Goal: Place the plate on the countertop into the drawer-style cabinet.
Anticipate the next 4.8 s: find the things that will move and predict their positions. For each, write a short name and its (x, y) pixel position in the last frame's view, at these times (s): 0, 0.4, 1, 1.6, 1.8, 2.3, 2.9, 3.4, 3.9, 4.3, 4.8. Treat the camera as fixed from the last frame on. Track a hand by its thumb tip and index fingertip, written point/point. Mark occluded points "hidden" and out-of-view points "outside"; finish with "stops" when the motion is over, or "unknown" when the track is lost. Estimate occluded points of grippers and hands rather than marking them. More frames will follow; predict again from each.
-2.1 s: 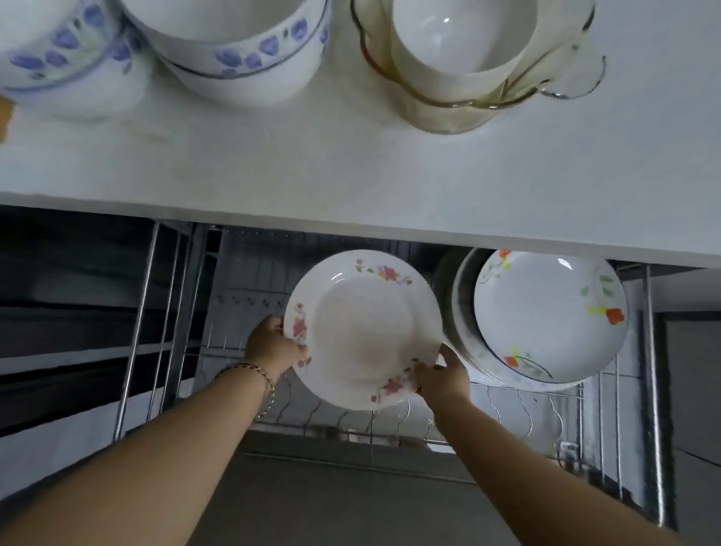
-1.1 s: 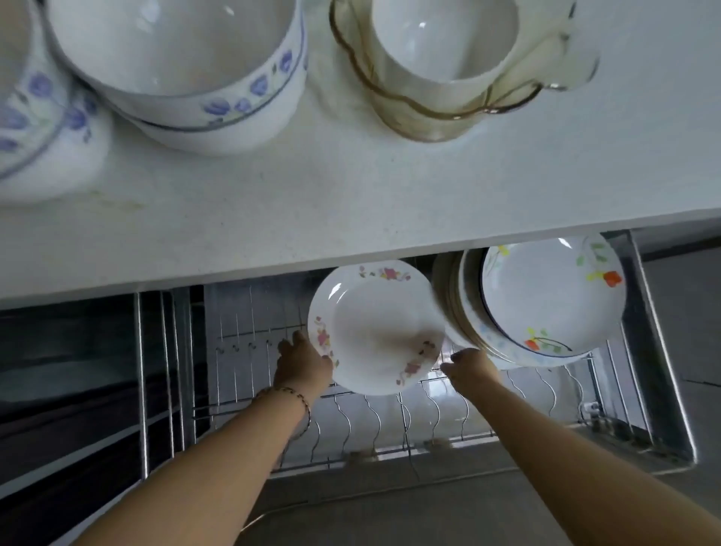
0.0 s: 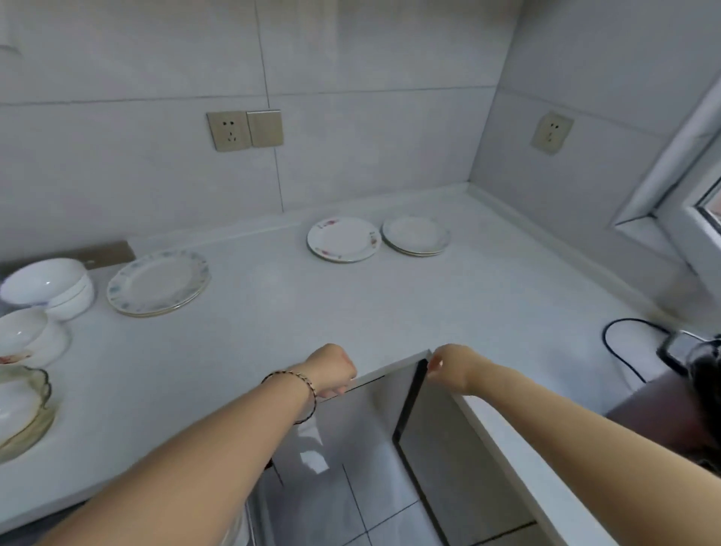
white plate with pink flowers: (344, 239) (344, 239) (348, 245) (347, 260) (343, 267) (292, 384) outside outside outside outside outside
left hand: (345, 372)/(351, 370) (335, 312)/(342, 312) (324, 243)/(311, 247) (324, 267)/(317, 264) (323, 282)/(313, 273) (272, 444)/(257, 418) outside outside outside outside outside
right hand: (431, 371)/(431, 369) (427, 305)/(426, 309) (371, 237)/(380, 247) (376, 245)/(377, 252) (382, 256)/(379, 258) (350, 368)/(343, 364) outside outside outside outside outside

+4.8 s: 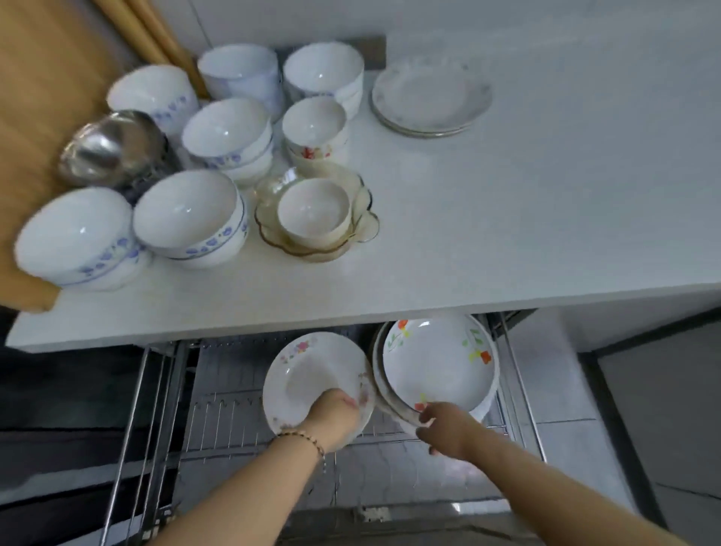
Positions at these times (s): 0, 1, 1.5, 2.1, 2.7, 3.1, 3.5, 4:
white plates with blue floral rim: outside outside outside outside outside outside (574, 466) (357, 446)
left hand: (352, 407)/(361, 414) outside outside outside outside outside outside/(493, 537) (301, 526)/(301, 490)
right hand: (422, 431)/(428, 431) outside outside outside outside outside (687, 462)/(656, 438) (433, 459)/(427, 441)

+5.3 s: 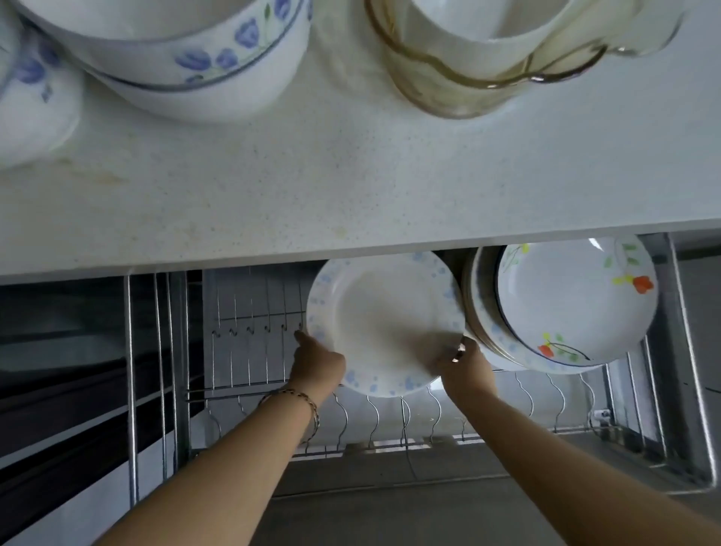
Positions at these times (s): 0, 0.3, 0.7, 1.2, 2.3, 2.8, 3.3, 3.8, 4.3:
left hand: (328, 359)/(302, 328) (407, 355)/(415, 343) outside outside outside outside outside unknown
right hand: (444, 360)/(449, 346) (491, 390)/(484, 377) outside unknown

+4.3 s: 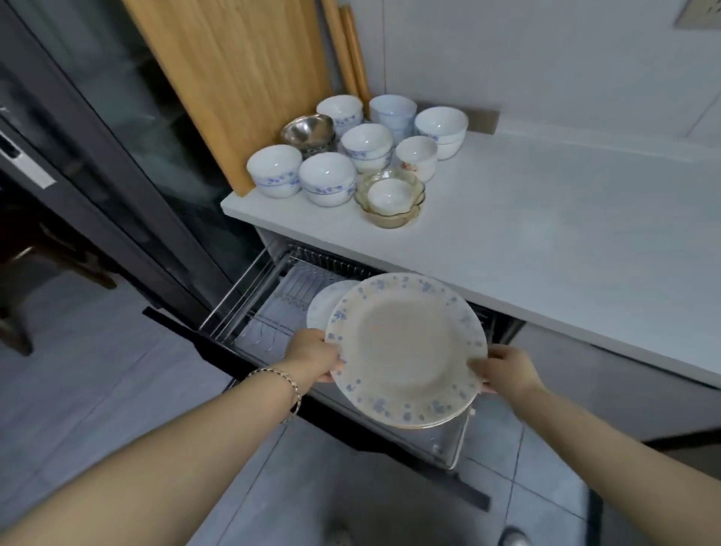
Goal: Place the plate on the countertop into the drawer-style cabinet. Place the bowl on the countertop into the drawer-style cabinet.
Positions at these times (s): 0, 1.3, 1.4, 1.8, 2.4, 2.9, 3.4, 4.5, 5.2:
white plates with blue floral rim: (406, 350) (332, 321) (335, 320) stops
scalloped amber glass dish with small white bowl: (390, 198) (390, 198) (390, 198) (390, 198) (390, 198) (370, 233) (257, 275) (290, 277) (295, 283)
left hand: (338, 365)/(346, 349) (296, 309)/(303, 309) (299, 307)/(307, 308) (306, 306)/(314, 299) (295, 260)/(302, 261) (285, 252)/(291, 256) (234, 272)/(250, 263) (245, 282)/(250, 282) (270, 236)/(275, 237)
right hand: (475, 366)/(469, 361) (353, 349)/(354, 348) (356, 350)/(358, 348) (351, 346)/(366, 347) (389, 207)/(395, 222) (374, 250)/(385, 241) (267, 287)/(283, 281) (287, 296)/(297, 293) (285, 236)/(279, 238)

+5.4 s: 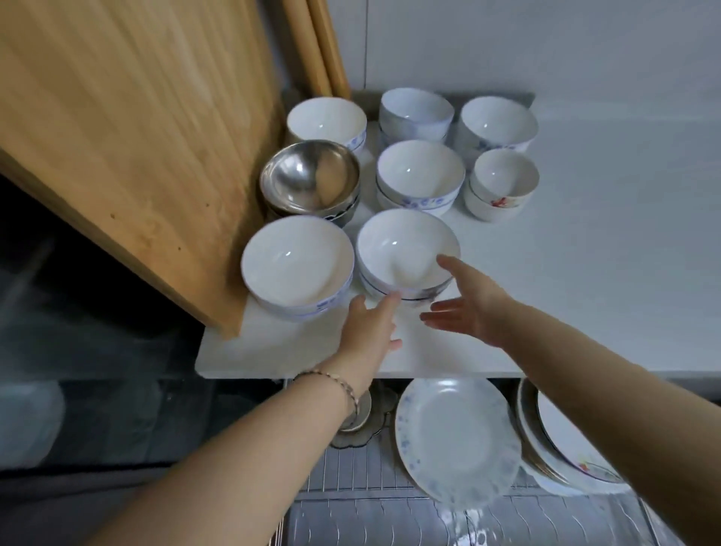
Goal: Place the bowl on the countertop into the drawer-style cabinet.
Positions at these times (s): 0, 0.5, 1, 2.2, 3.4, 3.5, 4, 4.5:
stacked white bowls with blue flowers: (408, 254) (493, 348) outside outside outside outside stops
stacked white bowls with blue flowers: (297, 266) (297, 266) (297, 266) (297, 266) (297, 266) (297, 266) (297, 266) (333, 282)
left hand: (397, 294)/(378, 291) (453, 367)/(446, 328) outside/(614, 527) outside/(591, 517) (599, 541)/(582, 530) (570, 521)/(571, 523) (344, 338)/(360, 340) (277, 295)/(275, 302)
right hand: (432, 260)/(441, 277) (547, 389)/(530, 338) outside/(683, 534) (685, 522)/(663, 499) (684, 528)/(658, 507) (671, 520)/(652, 511) (406, 303)/(414, 304) (373, 311)/(364, 294)

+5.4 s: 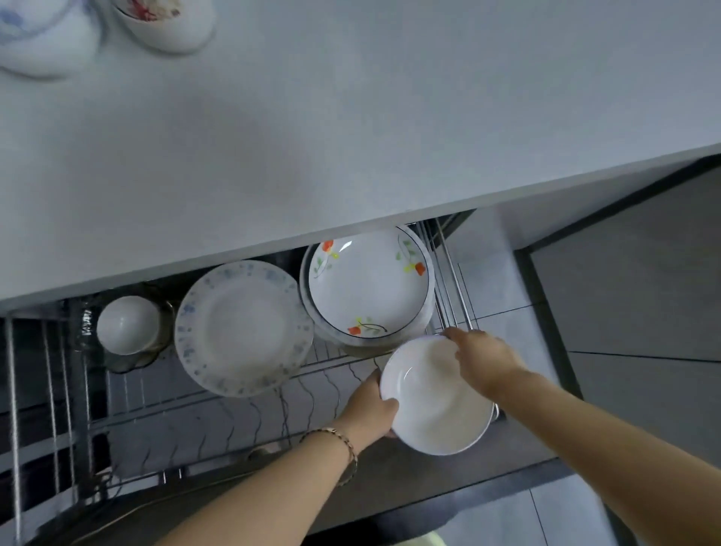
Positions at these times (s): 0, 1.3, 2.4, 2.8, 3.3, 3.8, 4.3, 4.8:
stacked white bowls with blue flowers: (437, 394) (399, 385) (399, 385) (399, 385) (399, 385) (399, 385) (399, 385) hidden
stacked stainless steel bowls: outside outside outside (35, 367) (148, 447) (161, 449) (136, 467) hidden
left hand: (391, 400)/(397, 369) (316, 327)/(328, 328) outside outside (107, 443)/(111, 453) (103, 450)/(130, 443) (75, 393)/(94, 374) outside
right hand: (462, 348)/(440, 326) (370, 306)/(365, 301) outside (65, 387)/(72, 349) (188, 445)/(198, 433) (205, 443)/(213, 432) (163, 415)/(190, 412) outside/(61, 55)

